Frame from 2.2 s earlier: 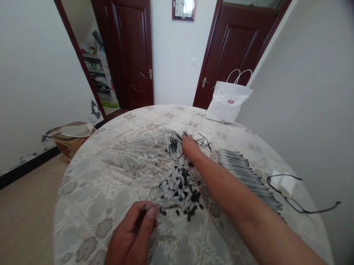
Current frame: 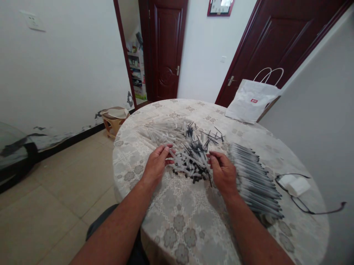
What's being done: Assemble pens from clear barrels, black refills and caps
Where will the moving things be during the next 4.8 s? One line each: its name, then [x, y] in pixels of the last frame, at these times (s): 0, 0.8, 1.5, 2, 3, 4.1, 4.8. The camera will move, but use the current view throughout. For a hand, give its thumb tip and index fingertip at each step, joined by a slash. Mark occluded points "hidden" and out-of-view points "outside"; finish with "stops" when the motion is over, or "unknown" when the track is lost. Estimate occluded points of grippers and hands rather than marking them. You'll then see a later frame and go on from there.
clear pen barrel: [165, 149] [164, 148] [166, 151] [180, 160] [169, 153] [173, 156] [180, 158]
black pen refill: [199, 152] [192, 153] [188, 155] [183, 162] hidden hidden hidden
left hand: [170, 148]/[173, 147] [169, 147]/[171, 146] [172, 150]/[170, 150] [184, 160]/[182, 160] [174, 151]/[174, 154] [180, 155]/[178, 157] [185, 160]/[183, 159]
right hand: [212, 157]/[210, 153] [210, 157]/[209, 156] [208, 158]/[206, 158] [196, 169]/[194, 167] [202, 178]/[199, 173] [200, 170]/[198, 169] [193, 167]/[193, 165]

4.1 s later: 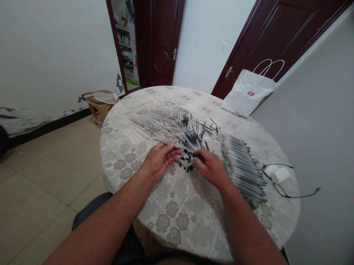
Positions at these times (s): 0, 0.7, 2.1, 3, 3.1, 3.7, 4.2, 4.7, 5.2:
clear pen barrel: [168, 145] [174, 148] [174, 150] [174, 150] [174, 150] [175, 150] [188, 142] [187, 143] [181, 146]
clear pen cap: hidden hidden hidden hidden hidden hidden hidden [162, 149] [157, 138]
left hand: [175, 144]/[173, 146] [180, 150]/[178, 148] [183, 153]/[182, 151] [184, 153]/[182, 152] [183, 153]/[182, 151] [184, 153]/[182, 154] [161, 143]/[162, 144] [160, 156]/[162, 150] [160, 139]/[160, 138]
right hand: [195, 160]/[193, 158] [188, 157]/[188, 154] [191, 157]/[190, 156] [193, 156]/[190, 163] [191, 157]/[189, 158] [191, 157]/[189, 165] [198, 153]/[197, 151] [198, 153]/[196, 151] [193, 157]/[192, 154]

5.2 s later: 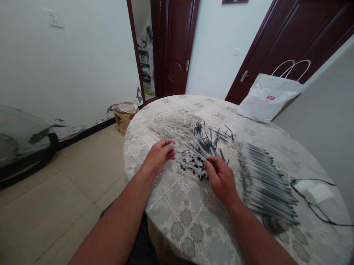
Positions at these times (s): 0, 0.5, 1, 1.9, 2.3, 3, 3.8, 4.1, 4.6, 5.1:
clear pen barrel: [195, 153] [190, 154] [191, 156] [195, 154] [226, 167] [264, 178] hidden hidden hidden hidden
clear pen cap: [172, 144] [172, 143] [177, 147] [184, 147] [214, 163] [247, 173] hidden hidden hidden hidden
clear pen barrel: hidden hidden hidden hidden hidden hidden [205, 154] [203, 152] [187, 153] [187, 155]
left hand: [174, 146]/[175, 144] [175, 143]/[174, 141] [180, 146]/[180, 145] [186, 148]/[185, 146] [194, 158]/[191, 158] [181, 160]/[182, 157] [185, 159]/[185, 158] [188, 159]/[188, 157] [195, 154]/[193, 157] [192, 151]/[191, 155]
right hand: [207, 164]/[206, 161] [204, 166]/[203, 164] [204, 167]/[201, 163] [204, 161]/[205, 164] [239, 174]/[236, 174] [279, 187]/[270, 183] [215, 164]/[216, 163] [213, 163]/[214, 163] [217, 171]/[219, 172] [222, 179]/[224, 179]

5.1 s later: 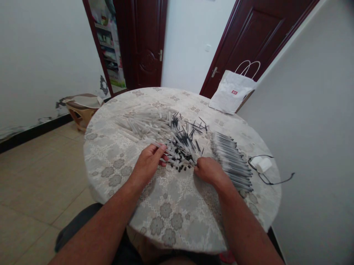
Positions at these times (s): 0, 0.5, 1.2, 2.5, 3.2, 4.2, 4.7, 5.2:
black pen refill: [192, 157] [183, 158] [177, 161] hidden hidden hidden hidden hidden
small black pen tip: hidden hidden hidden [183, 169] [180, 155] stops
left hand: [167, 146]/[167, 150] [162, 142]/[162, 147] [170, 148]/[169, 152] [164, 146]/[164, 149] [171, 151]/[171, 151] [174, 153]/[175, 152] stops
right hand: [198, 168]/[200, 168] [190, 167]/[190, 169] [185, 170]/[186, 173] [188, 171]/[186, 170] [182, 158]/[182, 155] stops

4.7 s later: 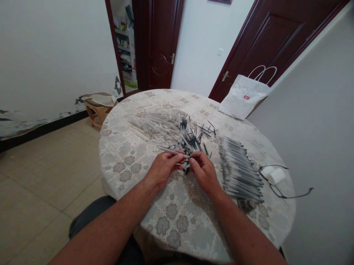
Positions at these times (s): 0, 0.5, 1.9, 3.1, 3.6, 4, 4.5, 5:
clear pen barrel: [174, 152] [175, 152] [176, 154] [189, 145] [189, 145] [187, 148] [180, 151] [179, 154]
clear pen cap: hidden hidden hidden hidden [165, 158] [164, 155] [160, 143] [161, 143]
left hand: [184, 156]/[184, 154] [184, 156]/[184, 155] [185, 157]/[185, 158] [162, 156]/[163, 154] [165, 166]/[167, 161] [160, 163]/[165, 159] [161, 144]/[164, 142] [162, 144]/[163, 143]
right hand: [191, 159]/[191, 158] [192, 160]/[192, 159] [192, 161]/[191, 167] [199, 156]/[198, 156] [198, 157]/[197, 156] [195, 158]/[195, 157] [191, 161]/[190, 162] [191, 162]/[190, 162]

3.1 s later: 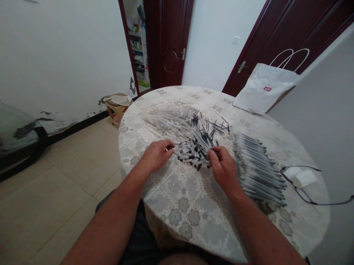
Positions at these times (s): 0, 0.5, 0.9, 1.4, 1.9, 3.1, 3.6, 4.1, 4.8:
clear pen barrel: [201, 141] [200, 141] [198, 144] [191, 147] [190, 149] [188, 150] [189, 151] [198, 157] [253, 152]
clear pen cap: hidden [177, 153] [176, 150] [172, 139] [172, 139] [177, 141] [179, 143] [190, 152] [241, 148]
left hand: [174, 151]/[175, 150] [176, 160]/[178, 156] [172, 158]/[177, 154] [173, 140]/[176, 138] [174, 139]/[175, 139] [177, 138]/[178, 137] [178, 140]/[180, 139] [192, 149]/[193, 148] [177, 154]/[182, 144]
right hand: [211, 152]/[210, 152] [210, 153]/[209, 152] [207, 154]/[207, 154] [202, 157]/[202, 158] [202, 158]/[201, 158] [198, 163]/[194, 158] [198, 158]/[198, 161] [203, 162]/[202, 163] [261, 157]/[255, 155]

